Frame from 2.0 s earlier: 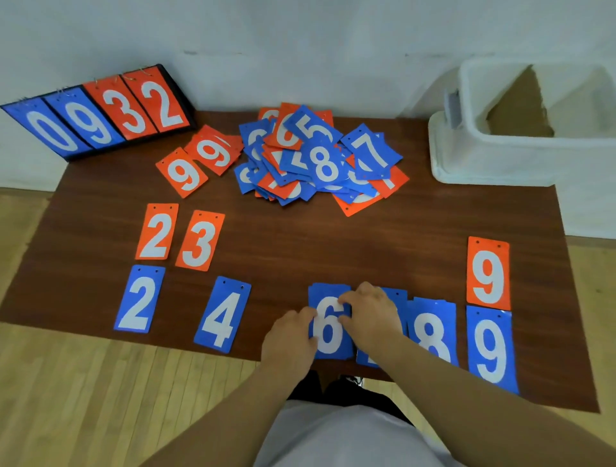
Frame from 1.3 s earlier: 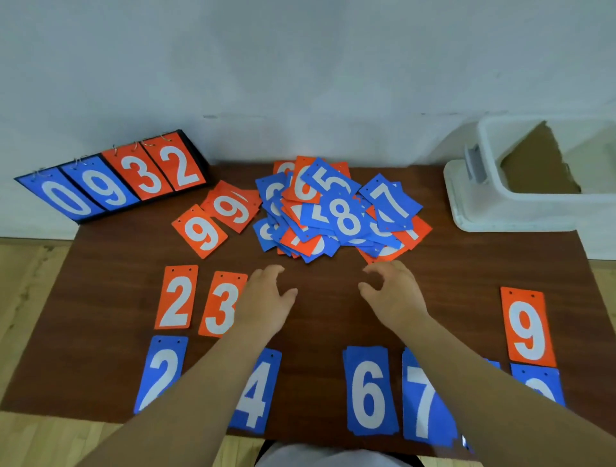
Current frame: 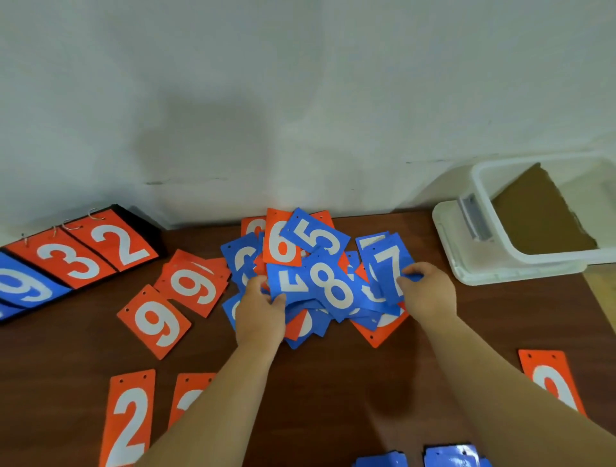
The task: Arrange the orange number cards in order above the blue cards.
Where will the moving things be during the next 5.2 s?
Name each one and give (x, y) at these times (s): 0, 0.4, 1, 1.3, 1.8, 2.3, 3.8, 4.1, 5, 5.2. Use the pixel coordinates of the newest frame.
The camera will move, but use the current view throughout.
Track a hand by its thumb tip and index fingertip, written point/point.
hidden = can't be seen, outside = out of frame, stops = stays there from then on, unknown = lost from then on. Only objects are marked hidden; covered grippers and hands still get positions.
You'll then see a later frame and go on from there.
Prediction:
blue 5 card: (294, 282) (261, 306) (307, 436) outside outside outside outside stops
blue 7 card: (392, 267) (382, 295) (423, 410) outside outside outside stops
orange 9 card: (155, 322) (155, 322) (155, 322) (155, 322) (155, 322) (155, 322) (155, 322) (154, 322) (96, 326) (92, 332)
left hand: (280, 292)/(265, 276) (228, 323)/(211, 297) (264, 385)/(277, 373) (328, 412)/(342, 404) outside outside (163, 347)/(133, 324) (155, 334)/(141, 302) (101, 345)/(85, 311) (99, 346)/(80, 316)
right hand: (403, 277)/(406, 272) (398, 305)/(398, 298) (442, 441)/(438, 425) outside outside outside (230, 341)/(243, 315) (196, 302)/(202, 276) (201, 295)/(209, 278) (206, 289)/(214, 275)

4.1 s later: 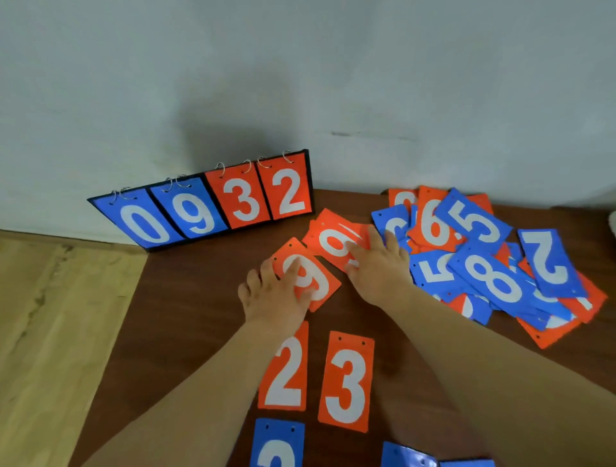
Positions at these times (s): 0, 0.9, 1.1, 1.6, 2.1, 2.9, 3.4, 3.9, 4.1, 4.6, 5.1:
orange 9 card: (305, 274) (243, 268) (240, 273) (271, 285) (447, 364) outside outside outside outside outside outside
orange 9 card: (338, 242) (340, 242) (352, 241) (380, 287) (558, 396) outside outside hidden hidden hidden hidden
left hand: (311, 286)/(295, 253) (252, 286)/(238, 251) (251, 286)/(233, 255) (260, 288)/(263, 262) (444, 370)/(466, 350) outside outside outside outside (498, 392)/(468, 354) (336, 361)/(311, 327)
right hand: (348, 263)/(350, 239) (349, 257)/(356, 243) (363, 251)/(368, 240) (397, 298)/(396, 285) (565, 420)/(575, 397) outside outside outside outside outside (474, 369)/(479, 337)

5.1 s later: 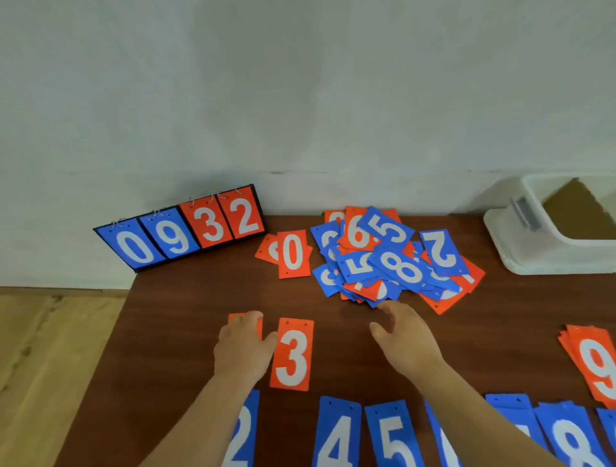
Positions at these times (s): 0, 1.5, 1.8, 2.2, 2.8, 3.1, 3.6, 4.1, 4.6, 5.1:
orange 0 card: (293, 253) (287, 252) (322, 312) (348, 323) (373, 369) (282, 369) (129, 369) (149, 344) (139, 346) (139, 346)
blue 8 card: (400, 267) (390, 272) (366, 290) (388, 335) (422, 393) (343, 375) (235, 352) (237, 354) (328, 392) outside
left hand: (277, 328)/(260, 308) (294, 259)/(285, 241) (318, 322)/(329, 300) (334, 305)/(331, 279) (388, 395)/(353, 348) (259, 376)/(234, 337) (104, 374)/(128, 342) (137, 349)/(136, 328) (307, 401)/(313, 379) outside/(542, 455)
right hand: (373, 321)/(379, 301) (401, 268)/(403, 260) (379, 294)/(381, 284) (402, 339)/(406, 331) (442, 398)/(450, 396) (358, 377)/(359, 375) (238, 355)/(235, 349) (238, 354)/(238, 348) (336, 402)/(339, 397) outside

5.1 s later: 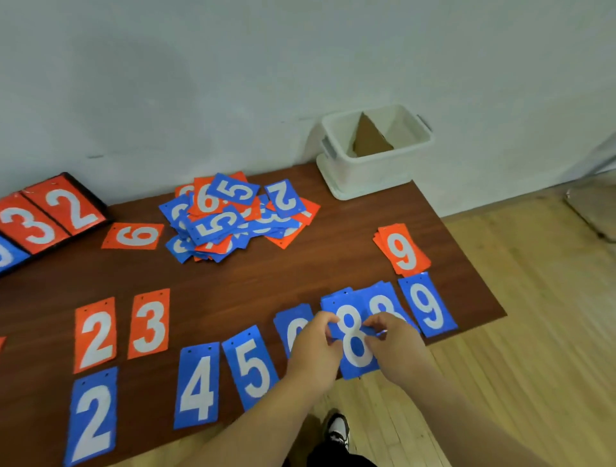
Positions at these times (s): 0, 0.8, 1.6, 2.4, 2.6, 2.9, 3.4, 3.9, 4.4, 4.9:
blue 8 card: (353, 334) (384, 319) hidden hidden hidden (393, 311) stops
blue 5 card: (215, 225) (215, 225) (220, 224) (214, 233) (235, 253) (282, 292) (291, 339) (238, 326) (270, 361) (271, 367)
blue 2 card: (284, 197) (284, 197) (284, 197) (289, 195) (271, 214) (276, 259) (219, 317) (104, 392) (134, 386) (203, 351)
orange 7 card: (308, 210) (308, 210) hidden (287, 215) (297, 202) (296, 208) stops
left hand: (337, 338)/(339, 319) (330, 304)/(319, 285) (209, 227)/(189, 211) (193, 218)/(193, 208) (203, 230)/(207, 222) (244, 266)/(248, 252) (195, 327)/(192, 305) (67, 390)/(67, 376) (98, 378)/(110, 359) (173, 362)/(162, 340)
right hand: (369, 336)/(365, 328) (376, 297)/(377, 282) (281, 209)/(293, 199) (294, 192)/(295, 184) (276, 212)/(276, 201) (288, 258)/(287, 249) (293, 312)/(290, 302) (240, 328)/(234, 323) (270, 363)/(271, 353) (220, 362)/(217, 351)

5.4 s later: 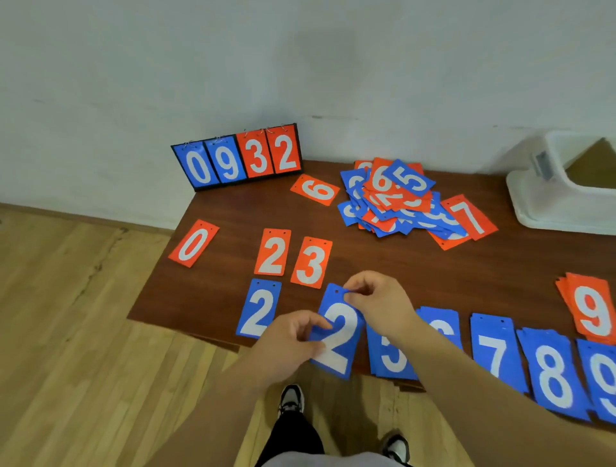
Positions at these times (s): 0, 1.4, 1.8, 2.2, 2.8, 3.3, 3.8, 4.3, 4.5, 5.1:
blue 2 card: (336, 330) (255, 308) stops
orange 6 card: (316, 190) (316, 190) (316, 190) (318, 191) (304, 187) (351, 247) (348, 297) (277, 289) (284, 275) (312, 278)
blue 5 card: (409, 178) (409, 178) (409, 178) (405, 176) (411, 175) (384, 249) (369, 252) (303, 244) (343, 249) (393, 338)
left hand: (323, 345)/(327, 330) (281, 252)/(271, 231) (303, 215)/(298, 193) (318, 192)/(330, 175) (309, 182)/(312, 151) (349, 246)/(344, 218) (338, 297)/(338, 273) (267, 287)/(281, 269) (278, 269)/(288, 255) (296, 277)/(308, 260)
right hand: (348, 294)/(346, 290) (374, 258)/(387, 245) (380, 226)/(392, 218) (407, 185)/(418, 181) (416, 180)/(421, 179) (391, 260)/(393, 259) (388, 260)/(389, 257) (316, 247)/(315, 243) (354, 256)/(351, 252) (411, 356)/(407, 344)

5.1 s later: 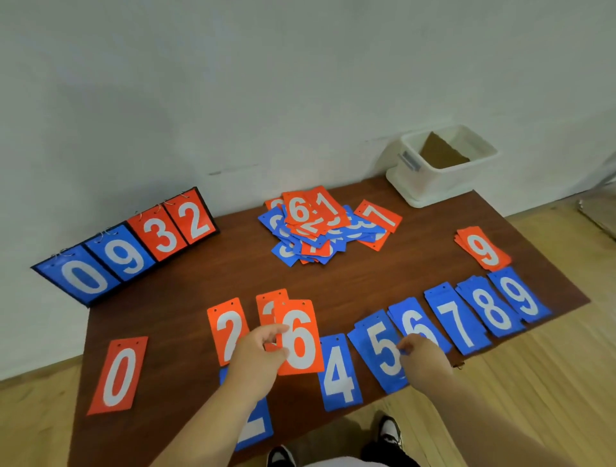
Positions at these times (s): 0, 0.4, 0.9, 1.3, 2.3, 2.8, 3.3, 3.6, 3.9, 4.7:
orange 6 card: (298, 337) (360, 333) (403, 283) (395, 284) (395, 284) (395, 284) (395, 284) hidden hidden hidden
orange 6 card: (298, 208) (298, 208) (298, 208) (298, 208) (299, 204) (285, 201) (379, 254) (396, 274) (393, 278) (391, 277)
orange 7 card: (378, 216) (378, 216) (378, 216) (378, 216) (380, 216) (405, 203) (433, 238) (424, 261) stops
left hand: (285, 346)/(288, 321) (355, 340)/(351, 317) (381, 305)/(374, 289) (324, 268)/(313, 255) (300, 209)/(291, 195) (281, 199)/(277, 198) (374, 259)/(377, 248) (395, 277)/(391, 265) (396, 282)/(389, 269) (317, 228)/(295, 219)
right hand: (410, 356)/(400, 348) (395, 326)/(397, 324) (411, 276)/(409, 269) (399, 260)/(402, 248) (380, 224)/(394, 214) (411, 206)/(409, 203) (438, 246)/(437, 236) (433, 267)/(426, 256) (430, 270)/(426, 254) (379, 224)/(378, 212)

